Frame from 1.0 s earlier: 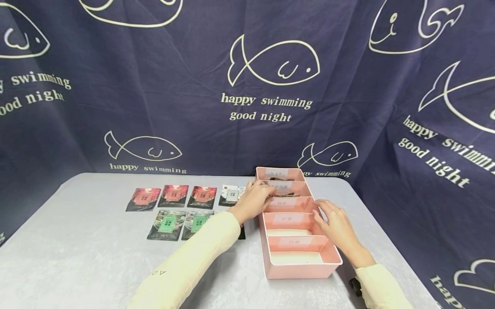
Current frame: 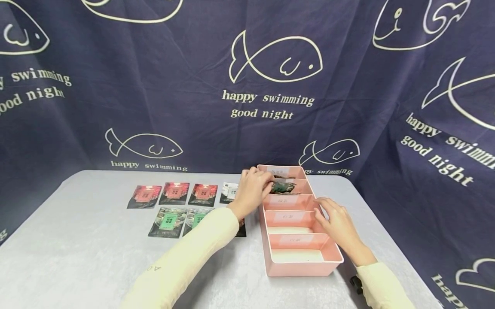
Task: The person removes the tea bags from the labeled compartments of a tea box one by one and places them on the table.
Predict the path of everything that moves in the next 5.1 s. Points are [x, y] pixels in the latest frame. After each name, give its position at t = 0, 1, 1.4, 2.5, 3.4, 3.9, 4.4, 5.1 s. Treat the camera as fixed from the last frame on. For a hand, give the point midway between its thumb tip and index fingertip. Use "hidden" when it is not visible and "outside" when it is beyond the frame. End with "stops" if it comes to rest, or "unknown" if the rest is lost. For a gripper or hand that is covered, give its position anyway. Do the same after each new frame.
teal-green tea bag: [282, 186] [262, 181] [239, 189] [164, 206] [133, 222] stops
left hand: [278, 183] [258, 171] [233, 179] [156, 195] [127, 208] [130, 210] [131, 208] [173, 204]

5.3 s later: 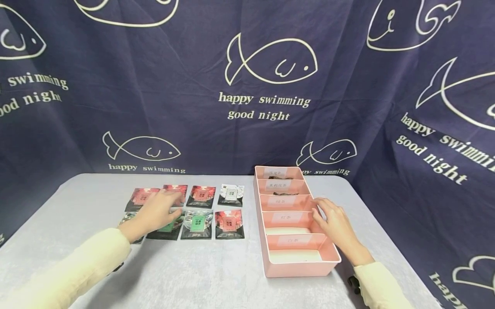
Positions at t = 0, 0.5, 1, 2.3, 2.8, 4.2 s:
teal-green tea bag: [282, 194] [282, 194] [282, 194] [282, 194] [282, 194] [276, 184]
left hand: [187, 207] [224, 206] [251, 199] [281, 196] [281, 196] [273, 180]

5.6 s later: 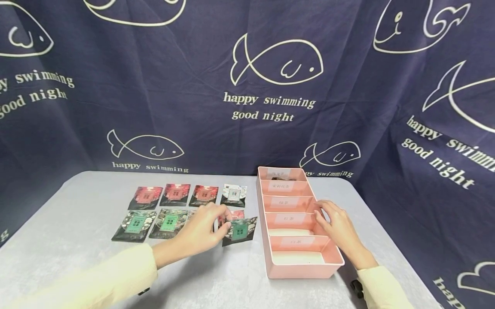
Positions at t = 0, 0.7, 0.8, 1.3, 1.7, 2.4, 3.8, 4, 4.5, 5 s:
teal-green tea bag: [240, 230] [242, 262] stops
left hand: [234, 225] [235, 252] [236, 254] [232, 250] [233, 245] [236, 233] [272, 186] [273, 185] [275, 182] [277, 182]

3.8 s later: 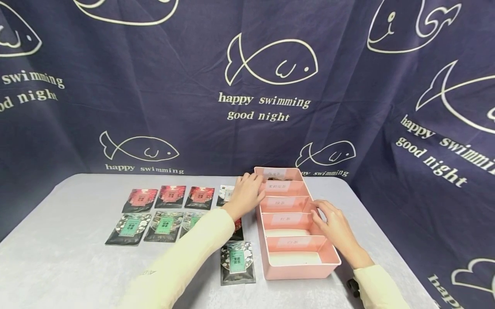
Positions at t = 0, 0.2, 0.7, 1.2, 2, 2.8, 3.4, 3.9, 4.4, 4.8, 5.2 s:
brown tea bag with yellow label: [275, 179] [275, 179] [275, 179] [275, 179] [273, 179] [272, 179] [275, 176] [277, 172] [273, 178] [259, 190] [239, 202]
left hand: [268, 187] [269, 186] [271, 182] [273, 182] [274, 183] [272, 179] [272, 172] [272, 166] [267, 171] [255, 181] [233, 194]

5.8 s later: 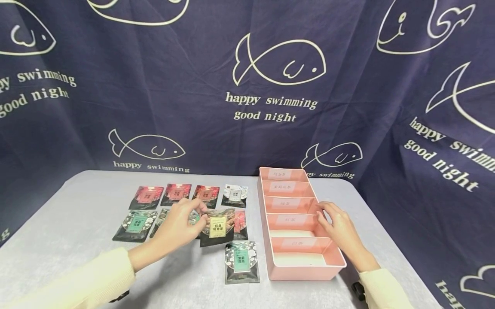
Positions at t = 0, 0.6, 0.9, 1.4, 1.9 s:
brown tea bag with yellow label: [218, 227] [207, 253] [203, 261] stops
left hand: [210, 218] [199, 241] [197, 247] stops

